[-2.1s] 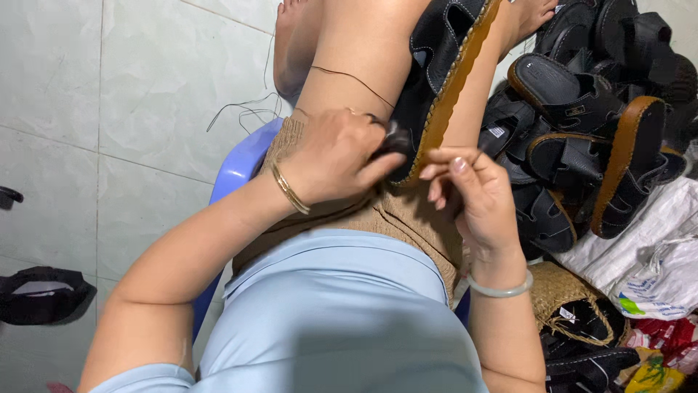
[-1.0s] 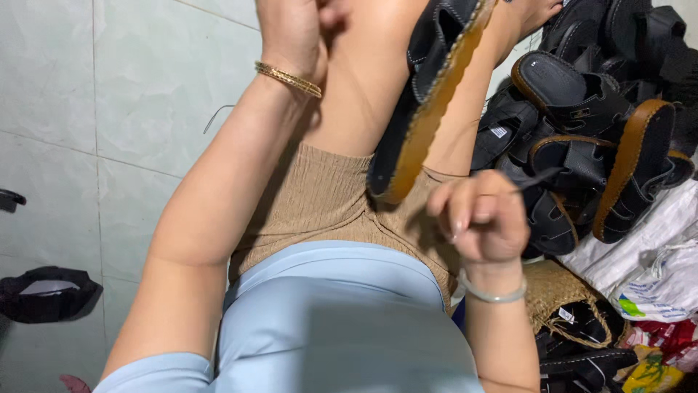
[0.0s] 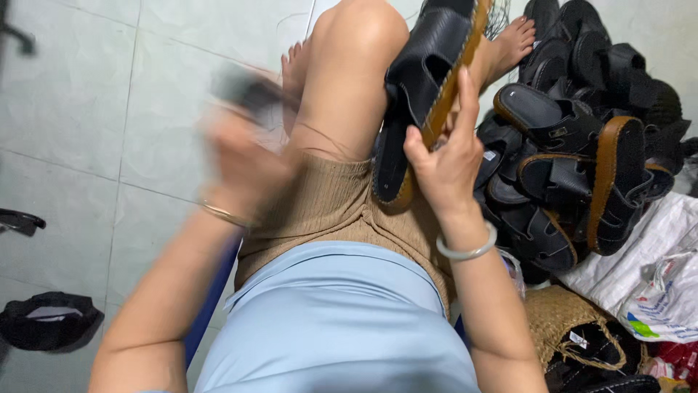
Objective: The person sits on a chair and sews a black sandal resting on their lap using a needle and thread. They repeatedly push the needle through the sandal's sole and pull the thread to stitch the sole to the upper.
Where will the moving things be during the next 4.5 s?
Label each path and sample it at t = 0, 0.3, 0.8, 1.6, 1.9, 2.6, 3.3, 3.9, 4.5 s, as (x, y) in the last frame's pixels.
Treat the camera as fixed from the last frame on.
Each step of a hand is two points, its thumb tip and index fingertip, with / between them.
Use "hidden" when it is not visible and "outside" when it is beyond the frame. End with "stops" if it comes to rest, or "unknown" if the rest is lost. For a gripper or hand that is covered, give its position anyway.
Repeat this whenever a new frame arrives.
black sandal with tan sole: (430, 93) (418, 127) (404, 126) (414, 125) (413, 124) (403, 121) (418, 127) stops
sewing awl needle: (462, 175) (438, 189) (407, 208) (402, 208) (399, 207) (409, 212) (467, 221) (472, 230) (414, 219)
black sewing thread: (327, 144) (308, 152) (422, 182) (431, 188) (430, 187) (414, 176) (425, 212) (336, 177) (339, 158)
left hand: (309, 118)/(287, 95) (337, 213)/(322, 218) (372, 218)/(343, 194) (382, 236)/(377, 177) (384, 237)/(370, 184) (365, 224)/(371, 224) (394, 230)/(365, 207) (318, 142)/(278, 149) (395, 234)/(369, 240)
right hand: (412, 123)/(464, 74) (395, 173)/(439, 122) (430, 237)/(413, 201) (436, 225)/(404, 202) (428, 221)/(404, 202) (411, 220)/(415, 213) (498, 264)/(470, 218) (474, 236)/(457, 243) (412, 231)/(391, 215)

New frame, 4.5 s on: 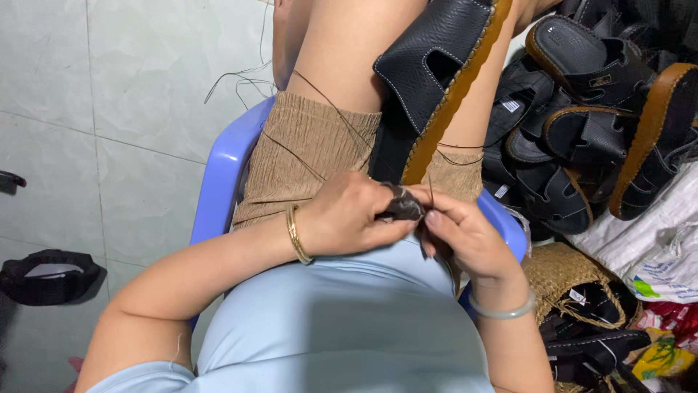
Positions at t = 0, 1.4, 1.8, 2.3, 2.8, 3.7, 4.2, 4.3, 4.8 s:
black sandal with tan sole: (440, 82) (440, 82) (440, 82) (440, 82) (452, 76) stops
sewing awl needle: (431, 199) (475, 189) (532, 192) (426, 182) stops
black sewing thread: (344, 126) (354, 74) (458, 154) (313, 132) (306, 110) (301, 166) (286, 148) (278, 150) (284, 155)
left hand: (410, 222)/(379, 227) outside (420, 205)/(392, 188) (238, 77)/(230, 48) (407, 204)/(387, 145) (96, 77)/(57, 86) (387, 232)/(395, 218) (387, 185)/(392, 181) (408, 195)/(373, 175)
right hand: (429, 214)/(404, 193) (439, 178)/(441, 209) (498, 168)/(495, 182) (456, 210)/(437, 179) (471, 207)/(439, 178) (435, 199)/(429, 154) (432, 195)/(429, 157) (432, 188)/(428, 156) (449, 213)/(426, 165)

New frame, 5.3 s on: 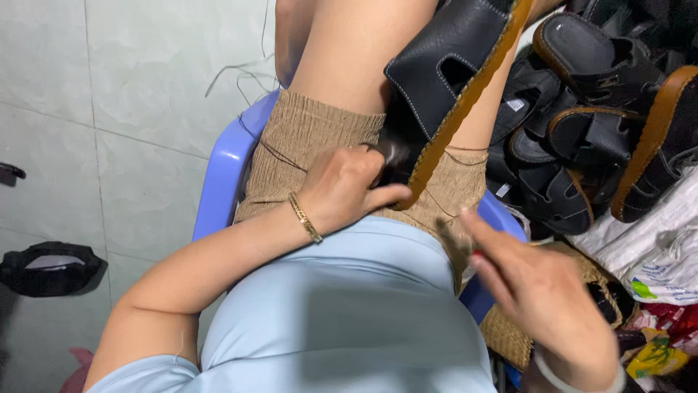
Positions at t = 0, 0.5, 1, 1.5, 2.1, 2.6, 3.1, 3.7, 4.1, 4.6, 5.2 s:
sewing awl needle: (467, 235) (463, 196) (475, 172) (470, 180) (597, 196) (575, 197) (543, 199) (431, 179) (430, 174) (423, 174) (431, 178)
black sewing thread: (442, 202) (341, 153) (435, 168) (347, 117) (453, 164) (471, 143) (462, 149) (459, 156) (307, 121) (300, 124) (309, 135)
left hand: (409, 197)/(366, 178) (299, 98)/(291, 57) (427, 163)/(388, 165) (384, 180)/(355, 190) (340, 218)/(320, 210) outside (423, 201)/(434, 167) (387, 177)/(358, 143) (410, 204)/(396, 146) (405, 204)/(395, 155) (397, 171)/(386, 163)
right hand: (471, 262)/(463, 215) (435, 204)/(440, 196) (457, 166)/(445, 179) (448, 179)/(426, 182) (569, 181)/(572, 162) (526, 182)/(509, 211) (511, 182)/(500, 183) (468, 213)/(443, 178) (474, 210)/(439, 172) (445, 203)/(431, 184) (439, 192)/(426, 155)

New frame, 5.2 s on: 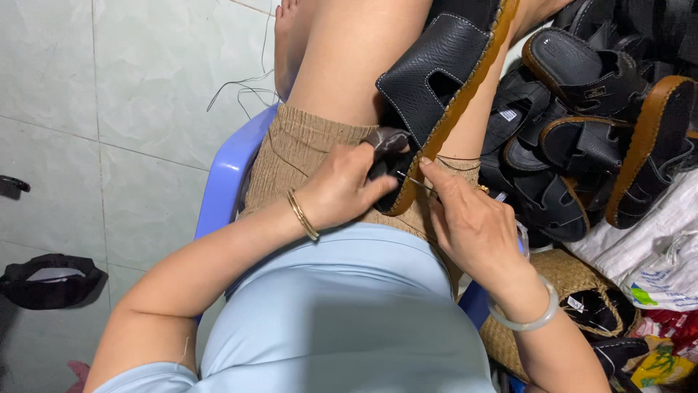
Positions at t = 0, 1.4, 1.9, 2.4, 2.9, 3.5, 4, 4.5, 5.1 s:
black sandal with tan sole: (443, 93) (449, 97) (450, 96) (455, 89) (447, 100) (429, 111) (425, 106) (424, 106) (397, 99)
sewing awl needle: (423, 187) (516, 217) (552, 179) (593, 164) (666, 229) (616, 225) (537, 219) (472, 173) (407, 204)
black sewing thread: (305, 147) (318, 145) (447, 181) (456, 172) (460, 168) (457, 153) (427, 207) (324, 153) (314, 140)
left hand: (390, 180)/(380, 173) (416, 219)/(379, 186) (424, 213)/(380, 177) (427, 197)/(386, 162) (438, 214)/(390, 179) (394, 217)/(357, 208) (377, 210)/(360, 201) (350, 221)/(302, 219) (347, 210)/(313, 211)
right hand: (431, 201)/(418, 165) (508, 221)/(519, 169) (541, 188)/(520, 194) (588, 167)/(549, 184) (623, 223)/(631, 215) (482, 190)/(480, 214) (508, 205)/(479, 207) (463, 173)/(478, 132) (409, 214)/(399, 186)

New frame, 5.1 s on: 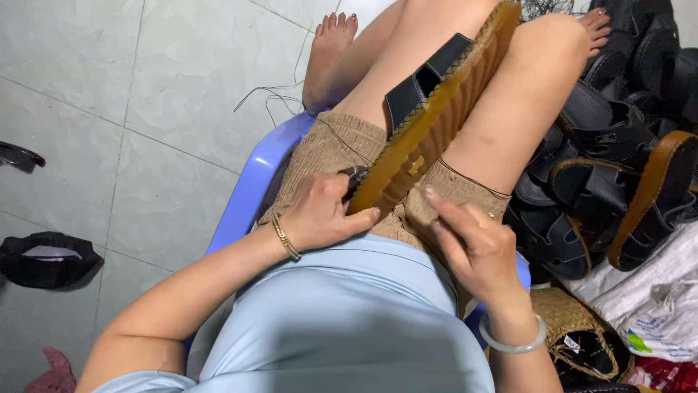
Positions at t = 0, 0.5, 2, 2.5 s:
sewing awl needle: (434, 213) (415, 200) (422, 206) (410, 199)
left hand: (375, 212)/(340, 210) (383, 229)/(351, 215) (382, 236)/(358, 226) (383, 227)/(362, 215)
right hand: (434, 222)/(428, 194) (433, 223)/(417, 198) (425, 217)/(419, 182) (413, 200)/(406, 167)

